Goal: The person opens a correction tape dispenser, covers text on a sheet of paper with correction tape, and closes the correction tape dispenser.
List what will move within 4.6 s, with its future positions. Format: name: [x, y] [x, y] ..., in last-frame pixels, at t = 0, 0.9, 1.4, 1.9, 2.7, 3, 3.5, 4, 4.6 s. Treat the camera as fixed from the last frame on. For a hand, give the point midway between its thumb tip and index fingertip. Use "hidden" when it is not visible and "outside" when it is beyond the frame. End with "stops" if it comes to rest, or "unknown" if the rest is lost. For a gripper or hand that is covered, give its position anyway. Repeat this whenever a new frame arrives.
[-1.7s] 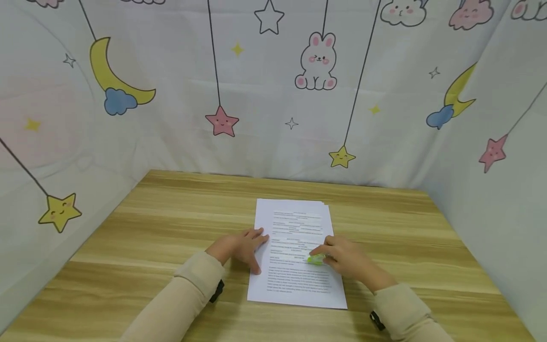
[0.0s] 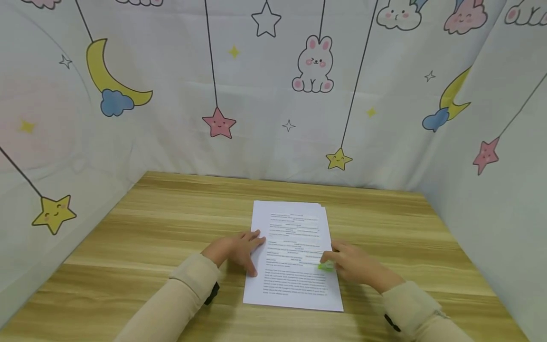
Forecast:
green correction tape dispenser: [327, 266] [334, 267] [328, 258] [288, 262] [272, 264] [276, 264] [283, 262] [286, 263] [271, 267]
right hand: [323, 261] [330, 260] [323, 255] [284, 257] [268, 258] [274, 257] [280, 256] [281, 260] [268, 262]

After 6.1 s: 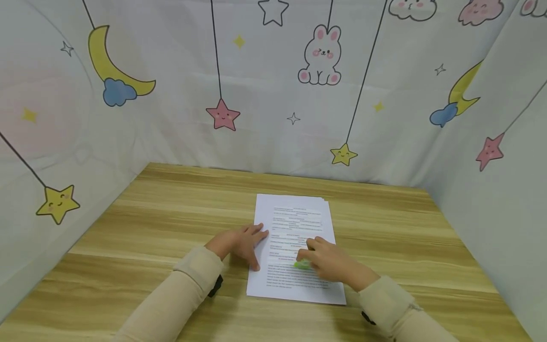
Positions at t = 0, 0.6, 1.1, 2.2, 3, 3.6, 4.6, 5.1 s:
green correction tape dispenser: [303, 264] [315, 252] [313, 267] [310, 268] [320, 269] [335, 271] [308, 262] [278, 269]
left hand: [260, 247] [261, 247] [262, 249] [265, 262] unknown
right hand: [299, 260] [311, 250] [310, 262] [307, 263] [317, 262] [332, 264] [304, 259] [274, 263]

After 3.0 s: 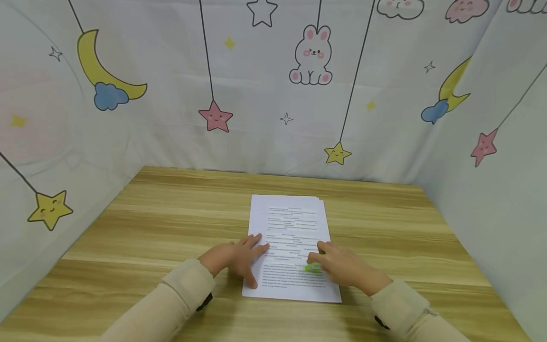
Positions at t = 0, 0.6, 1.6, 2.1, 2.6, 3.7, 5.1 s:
green correction tape dispenser: [314, 268] [329, 269] [302, 261] [272, 269] [271, 271] [278, 271] [308, 272]
right hand: [311, 261] [326, 263] [297, 259] [268, 263] [268, 266] [276, 267] [305, 269]

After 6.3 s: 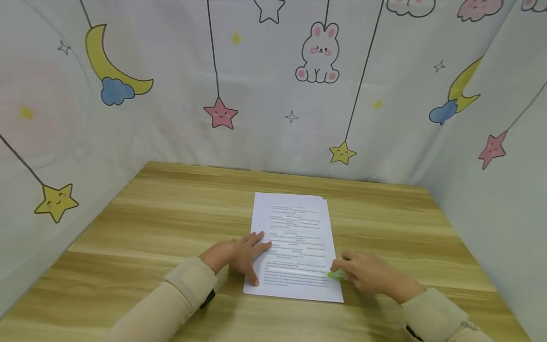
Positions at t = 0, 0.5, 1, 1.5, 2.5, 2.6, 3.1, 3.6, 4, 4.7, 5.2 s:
green correction tape dispenser: [337, 275] [344, 269] [308, 268] [274, 271] [271, 273] [271, 273] [274, 274] [281, 274] [289, 275] [305, 277] [317, 278]
right hand: [333, 271] [338, 267] [303, 266] [272, 267] [269, 268] [269, 269] [272, 269] [279, 269] [287, 270] [303, 272] [315, 275]

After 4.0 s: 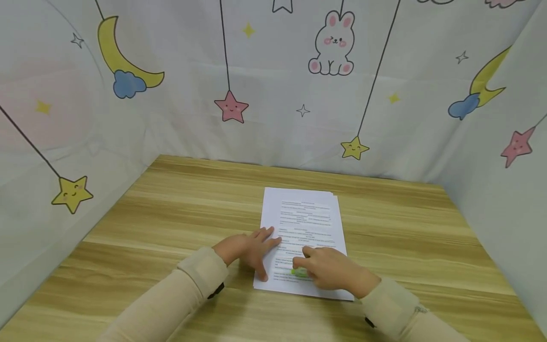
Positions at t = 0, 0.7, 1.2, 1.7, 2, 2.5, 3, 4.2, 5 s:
green correction tape dispenser: [299, 272] [315, 274] [328, 276] [338, 277] [345, 279] [349, 274] [328, 274] [299, 276] [311, 277]
right hand: [297, 267] [313, 270] [326, 273] [337, 274] [342, 274] [344, 272] [323, 272] [298, 271] [308, 272]

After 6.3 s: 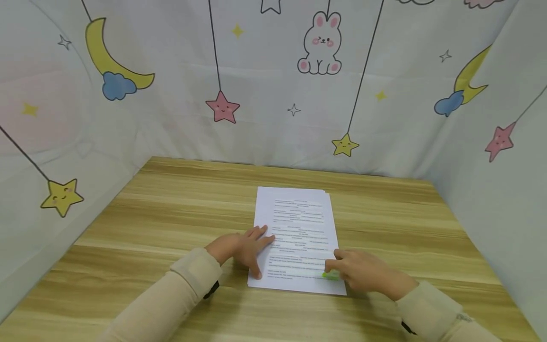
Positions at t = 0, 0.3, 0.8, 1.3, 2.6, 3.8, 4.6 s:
green correction tape dispenser: [331, 275] [337, 275] [343, 273] [332, 267] [274, 272] [291, 273] [309, 274]
right hand: [329, 270] [335, 271] [339, 269] [327, 265] [271, 268] [289, 271] [306, 271]

